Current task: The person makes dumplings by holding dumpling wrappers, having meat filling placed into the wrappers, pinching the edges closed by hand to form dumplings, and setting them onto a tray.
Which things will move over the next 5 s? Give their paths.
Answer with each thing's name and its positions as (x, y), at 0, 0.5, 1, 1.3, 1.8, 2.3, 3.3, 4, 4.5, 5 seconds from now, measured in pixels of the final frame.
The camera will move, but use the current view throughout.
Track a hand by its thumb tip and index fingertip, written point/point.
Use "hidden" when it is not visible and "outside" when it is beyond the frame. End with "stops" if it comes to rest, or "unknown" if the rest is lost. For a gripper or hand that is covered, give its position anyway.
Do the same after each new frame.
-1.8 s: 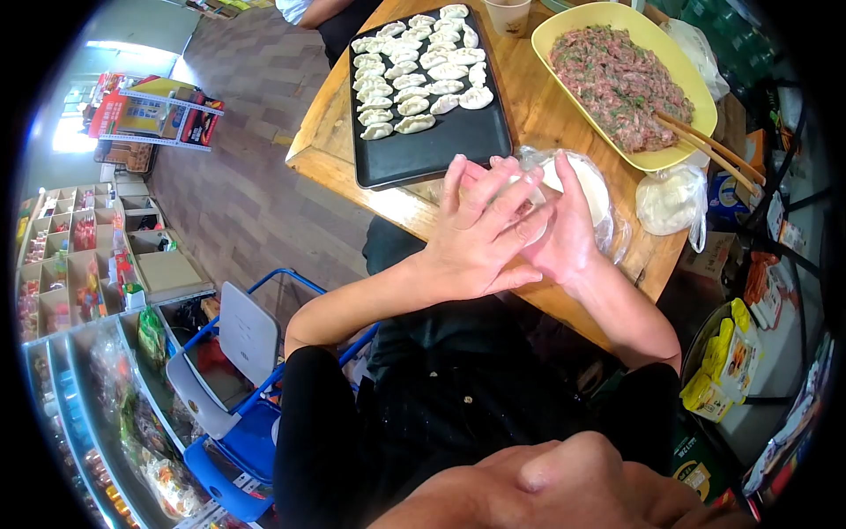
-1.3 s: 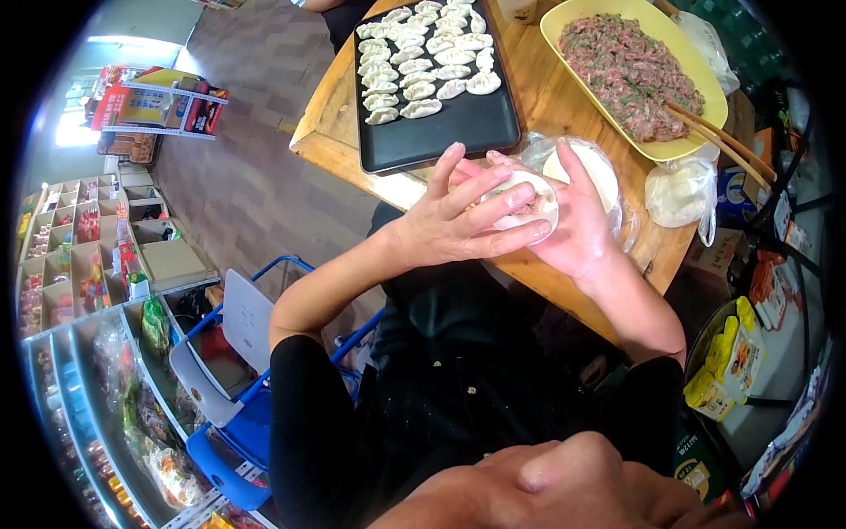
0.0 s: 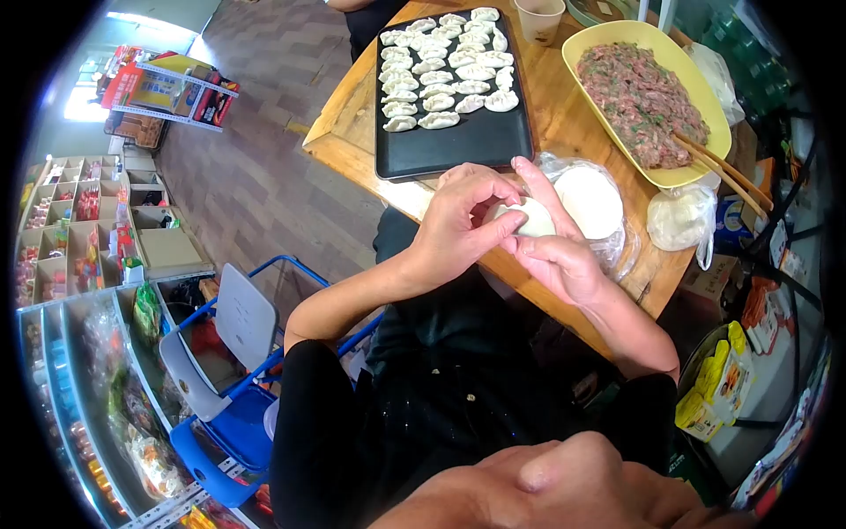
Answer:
white dumpling wrapper with meat filling: (526, 218) (518, 225) (502, 202) (501, 203) (497, 214) (488, 220) (471, 204) (468, 210) (469, 220) (469, 222)
left hand: (514, 218)/(511, 207) (509, 222)/(505, 198) (496, 232)/(462, 145) (487, 216)/(452, 150) (478, 216)/(455, 158) (495, 233)/(425, 146) (462, 208)/(439, 159) (487, 217)/(467, 158) (492, 234)/(481, 171) (489, 228)/(476, 171)
right hand: (528, 247)/(514, 163) (516, 242)/(503, 174) (533, 201)/(507, 188) (531, 202)/(503, 191) (518, 212)/(500, 202) (512, 221)/(499, 209) (509, 216)/(515, 173) (502, 227)/(508, 183) (504, 222)/(513, 181) (497, 234)/(508, 189)

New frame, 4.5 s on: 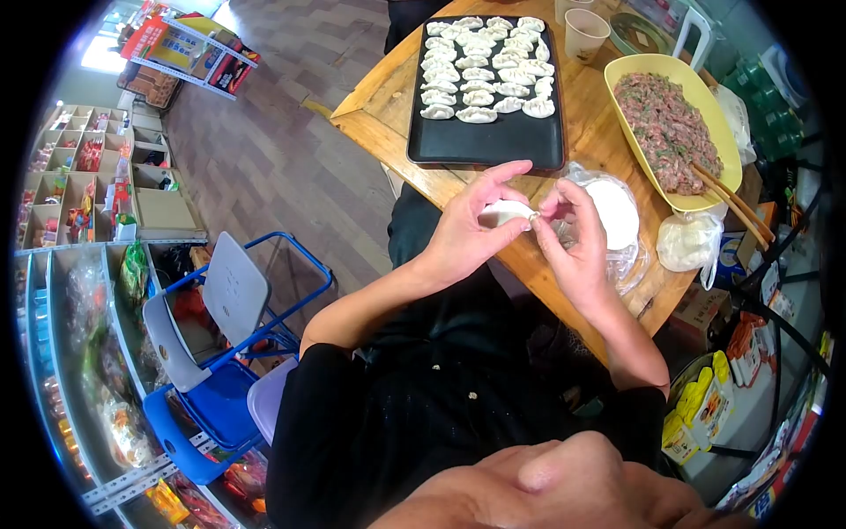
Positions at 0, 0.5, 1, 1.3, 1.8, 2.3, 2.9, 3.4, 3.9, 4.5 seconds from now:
left hand: (527, 228)/(525, 167) (523, 223)/(518, 167) (519, 228)/(515, 165) (511, 211)/(514, 174) (531, 214)/(516, 161) (523, 215)/(506, 162) (522, 224)/(510, 171) (519, 224)/(507, 172) (514, 221)/(498, 170) (513, 231)/(500, 175)
right hand: (539, 219)/(556, 181) (529, 229)/(549, 187) (533, 227)/(555, 180) (543, 219)/(571, 173) (538, 220)/(561, 182) (537, 221)/(559, 182) (533, 223)/(554, 182) (528, 228)/(548, 189) (527, 228)/(547, 186) (521, 230)/(521, 213)

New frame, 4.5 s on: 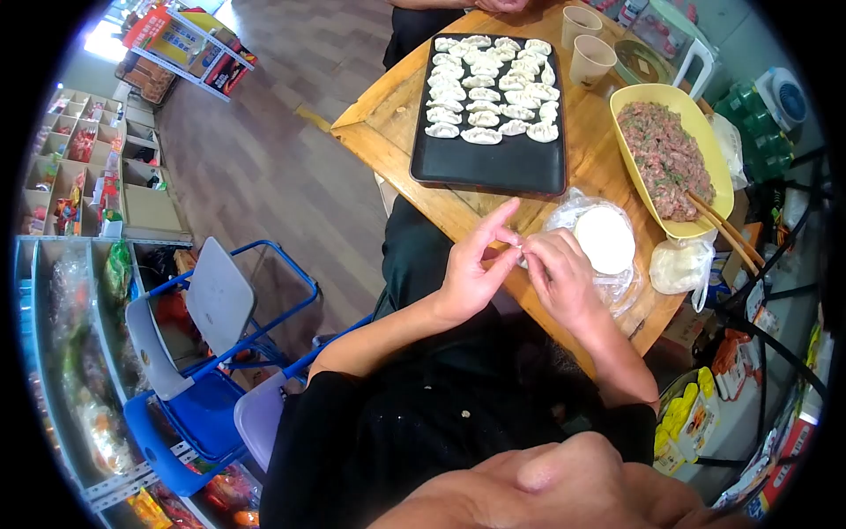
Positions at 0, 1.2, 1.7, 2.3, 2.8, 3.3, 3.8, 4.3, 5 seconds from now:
white dumpling wrapper with meat filling: (521, 254) (500, 248) (438, 145) (444, 146) (444, 148) (446, 145) (439, 146) stops
round white dumpling wrapper: (604, 239) (604, 239) (604, 239) (604, 239) (604, 239) (604, 239) (604, 239) (616, 240) (515, 240)
left hand: (517, 255)/(507, 199) (500, 254)/(508, 217) (435, 145)/(448, 136) (443, 147)/(454, 136) (444, 149)/(458, 141) (462, 150)/(473, 141) (600, 275)/(621, 267) (603, 265)/(617, 258) (510, 232)/(525, 223)
right hand: (526, 255)/(530, 240) (523, 260)/(532, 225) (528, 259)/(525, 236) (523, 260)/(519, 238) (521, 264)/(517, 249) (511, 288)/(505, 275) (490, 333)/(504, 330) (495, 336)/(508, 333) (531, 256)/(514, 227)

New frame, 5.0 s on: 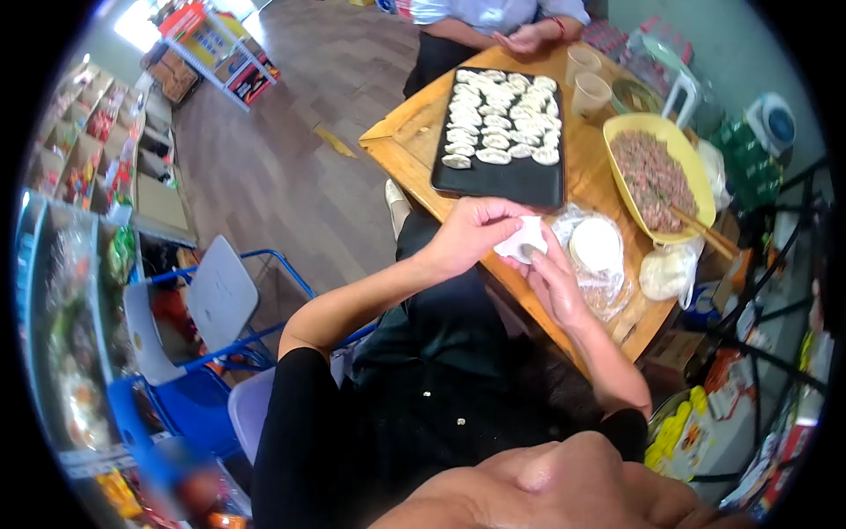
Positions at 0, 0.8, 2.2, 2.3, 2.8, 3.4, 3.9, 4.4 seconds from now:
round white dumpling wrapper: (521, 238) (473, 289) (593, 224) (592, 224) (595, 220) (596, 229) stops
pair of wooden chopsticks: (705, 231) (705, 231) (731, 219) (732, 198) (670, 206) (687, 169) (705, 173) (711, 199)
left hand: (518, 225)/(531, 220) (464, 222)/(491, 259) (582, 210)/(612, 209) (582, 209)/(612, 213) (576, 200)/(603, 201) stops
right hand: (535, 246)/(521, 223) (450, 279)/(451, 276) (742, 207)/(735, 208) (736, 190)/(731, 189) (665, 221)/(667, 211) (693, 170)/(694, 169) (712, 162)/(709, 157) (720, 193)/(721, 183)

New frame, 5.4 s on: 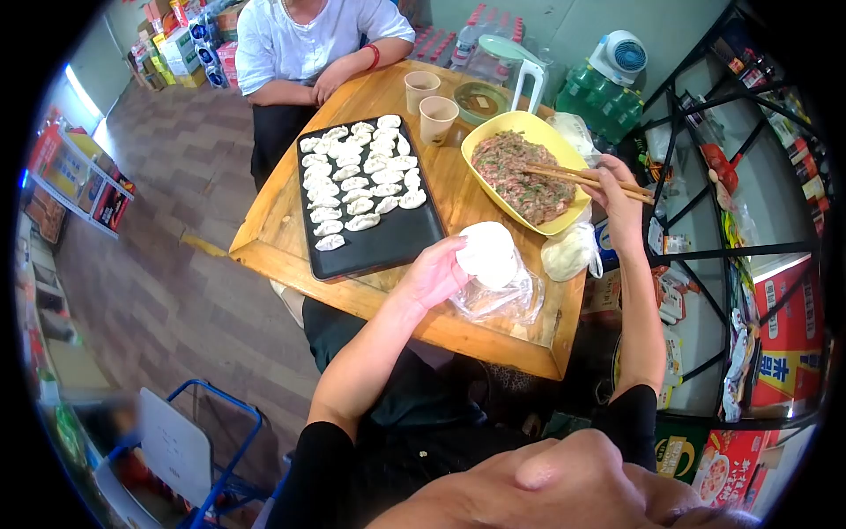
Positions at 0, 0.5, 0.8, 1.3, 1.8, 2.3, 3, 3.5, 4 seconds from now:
round white dumpling wrapper: (486, 250) (485, 250) (487, 248) (490, 253) (492, 258) (484, 262) (448, 382) (437, 388) (437, 385)
pair of wooden chopsticks: (588, 181) (573, 177) (582, 175) (580, 187) (578, 178) (584, 195) (534, 352) (540, 352) (536, 346)
right hand: (603, 171)/(598, 159) (588, 166)/(583, 156) (601, 169)/(594, 158) (595, 180)/(589, 169) (597, 174)/(589, 163) (608, 191)/(598, 179) (564, 339)/(551, 299) (577, 328)/(563, 300) (575, 314)/(559, 297)

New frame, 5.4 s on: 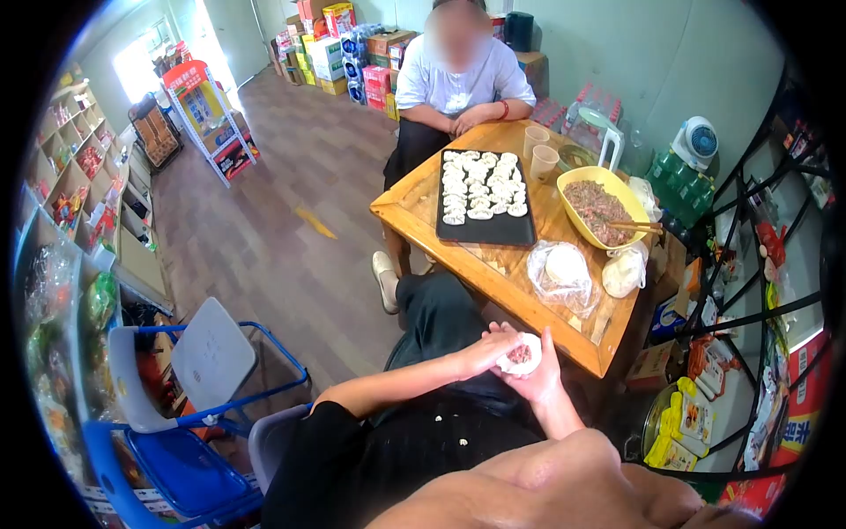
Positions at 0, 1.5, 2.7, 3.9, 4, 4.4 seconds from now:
round white dumpling wrapper: (520, 354) (518, 279) (533, 252) (535, 250) (541, 252) (537, 245)
left hand: (518, 335)/(528, 349) (553, 161)/(550, 152) (538, 239)/(539, 229) (551, 275)/(545, 248) (555, 280)/(550, 246) (538, 288)/(540, 265)
right hand: (548, 328)/(503, 323) (522, 261)/(496, 273) (555, 226)/(518, 231) (554, 228)/(522, 230) stops

